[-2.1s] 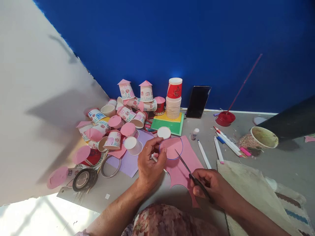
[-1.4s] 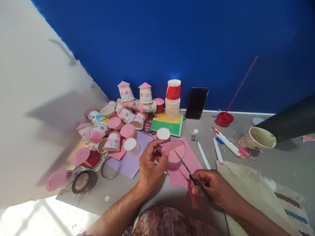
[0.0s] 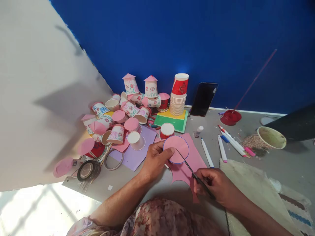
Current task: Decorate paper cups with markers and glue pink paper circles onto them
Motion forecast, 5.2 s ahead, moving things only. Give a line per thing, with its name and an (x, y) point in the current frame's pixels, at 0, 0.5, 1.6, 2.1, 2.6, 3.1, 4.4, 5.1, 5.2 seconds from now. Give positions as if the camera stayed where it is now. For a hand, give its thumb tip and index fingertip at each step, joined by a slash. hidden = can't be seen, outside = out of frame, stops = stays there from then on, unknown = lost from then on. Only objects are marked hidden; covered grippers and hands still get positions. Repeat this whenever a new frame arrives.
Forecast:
pink paper circle: (176, 150) (176, 151) (177, 154) (177, 154) (174, 153) (172, 151) (174, 153) (178, 157) (178, 156)
black-handled scissors: (195, 176) (194, 177) (194, 178) (196, 176) (197, 175) (194, 170) stops
left hand: (176, 148)/(175, 155) (176, 149)/(176, 155) (178, 153)/(178, 160) (177, 153)/(174, 163) (176, 154)/(173, 162) (174, 151)/(171, 159) (183, 160)/(176, 147) (184, 160)/(177, 152) (185, 160)/(178, 151)
right hand: (188, 186)/(207, 188) (190, 187)/(204, 189) (194, 195)/(198, 195) (193, 185)/(207, 186) (193, 184)/(208, 185) (192, 176)/(202, 179) (200, 172)/(200, 170) (202, 174)/(200, 173) (199, 173)/(198, 175)

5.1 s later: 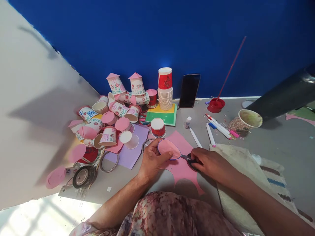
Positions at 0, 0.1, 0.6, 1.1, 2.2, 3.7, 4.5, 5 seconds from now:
pink paper circle: (169, 149) (169, 148) (180, 159) (180, 159) (182, 161) (182, 163) (183, 155) (175, 150)
left hand: (175, 151)/(168, 145) (175, 151)/(169, 144) (178, 150)/(176, 154) (179, 151)/(176, 155) (179, 155)/(178, 158) (178, 155)/(176, 158) (181, 153)/(177, 156) (176, 150)/(171, 150)
right hand: (195, 161)/(193, 161) (192, 161)/(191, 164) (186, 159)/(192, 165) (188, 154)/(191, 161) (188, 155)/(188, 159) (187, 156)/(188, 160) (188, 150)/(190, 154) (191, 127)/(192, 120)

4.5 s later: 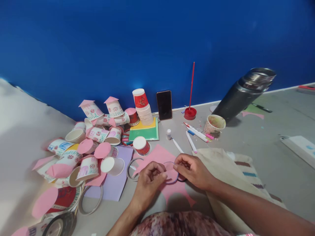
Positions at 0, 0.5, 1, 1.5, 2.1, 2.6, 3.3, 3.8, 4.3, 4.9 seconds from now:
pink paper circle: (169, 172) (161, 169) (153, 158) (159, 167) (162, 167) (161, 166) (162, 167) (162, 171) (161, 170) (165, 170)
white glue stick: (169, 134) (169, 134) (167, 149) (165, 161) (163, 160) (171, 162) (170, 162) (168, 164) (167, 168) (175, 142)
left hand: (166, 172)/(164, 176) (162, 169)/(158, 169) (155, 161)/(154, 161) (159, 168)/(160, 171) (159, 172)/(157, 175) (160, 170)/(156, 174) (162, 172)/(162, 176) (161, 174)/(164, 175) (163, 174)/(165, 174) (170, 172)/(165, 169)
right hand: (173, 166)/(177, 169) (173, 141)/(173, 133) (168, 152)/(166, 150) (164, 161)/(163, 160) (169, 159)/(163, 159) (169, 161)/(167, 159) (163, 161)/(169, 160) (163, 164)/(166, 162) (162, 169)/(164, 165) (171, 144)/(168, 139)

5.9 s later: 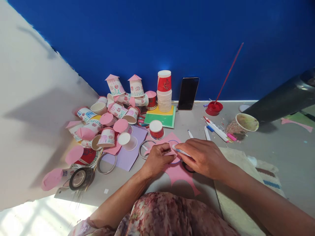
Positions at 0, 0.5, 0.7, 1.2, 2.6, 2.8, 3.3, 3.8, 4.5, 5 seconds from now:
pink paper circle: (173, 151) (174, 156) (175, 158) (176, 155) (171, 148) (171, 147) (175, 146) (176, 150) (176, 153) (175, 153)
white glue stick: (181, 151) (176, 148) (179, 151) (186, 145) (197, 128) (188, 136) (190, 136) (190, 140) stops
left hand: (179, 157)/(175, 158) (177, 161)/(183, 157) (179, 162)/(184, 157) (182, 162)/(181, 157) (178, 154)/(175, 144) (178, 151)/(173, 141) (173, 145)/(166, 147) (174, 146)/(169, 142) (175, 146)/(170, 151) (173, 146)/(168, 151)
right hand: (180, 151)/(177, 151) (182, 151)/(177, 150) (180, 152)/(178, 152) (184, 146)/(181, 145) (187, 136)/(187, 132) (178, 141)/(181, 143) (181, 139)/(187, 145) (181, 145)/(187, 149) (180, 147)/(187, 151) (179, 149)/(188, 152)

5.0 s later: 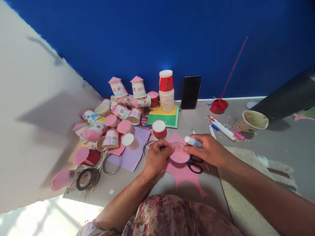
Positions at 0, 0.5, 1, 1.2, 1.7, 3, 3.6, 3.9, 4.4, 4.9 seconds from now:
pink paper circle: (180, 153) (180, 155) (180, 153) (181, 153) (180, 154) (171, 145) (174, 147) (176, 148) (179, 151) (176, 146)
white glue stick: (193, 142) (193, 143) (194, 141) (194, 141) (192, 142) (189, 133) (180, 149) (181, 148) (185, 146) (182, 147)
left hand: (177, 146)/(172, 151) (179, 146)/(178, 154) (176, 146)/(175, 154) (175, 147)/(175, 156) (176, 147)/(174, 157) (156, 131)/(173, 135) (162, 133)/(179, 137) (167, 139)/(181, 138) (163, 132)/(182, 141) (164, 137)/(183, 140)
right hand: (184, 148)/(192, 151) (181, 150)/(192, 153) (183, 146)/(192, 151) (183, 146)/(192, 151) (182, 147)/(193, 151) (186, 135)/(183, 138) (178, 149)/(174, 145) (178, 147)/(177, 144) stops

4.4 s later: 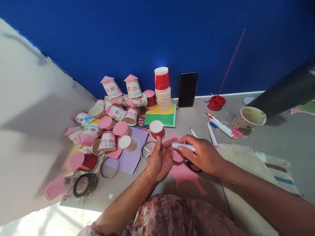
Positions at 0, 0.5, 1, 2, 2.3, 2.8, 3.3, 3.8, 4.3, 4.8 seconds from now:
pink paper circle: (178, 152) (175, 148) (178, 144) (176, 149) stops
white glue stick: (184, 147) (181, 148) (181, 145) (177, 146) (183, 146) (185, 145) (181, 148) (182, 147) (177, 148) (180, 146)
left hand: (160, 134)/(180, 141) (162, 140)/(182, 141) (161, 138)/(178, 137) (161, 135)/(181, 143) (173, 146)/(179, 143) (173, 146)/(178, 144) (169, 140)/(178, 142) (179, 145)/(178, 158) (169, 140)/(177, 147) (179, 145)/(182, 156)

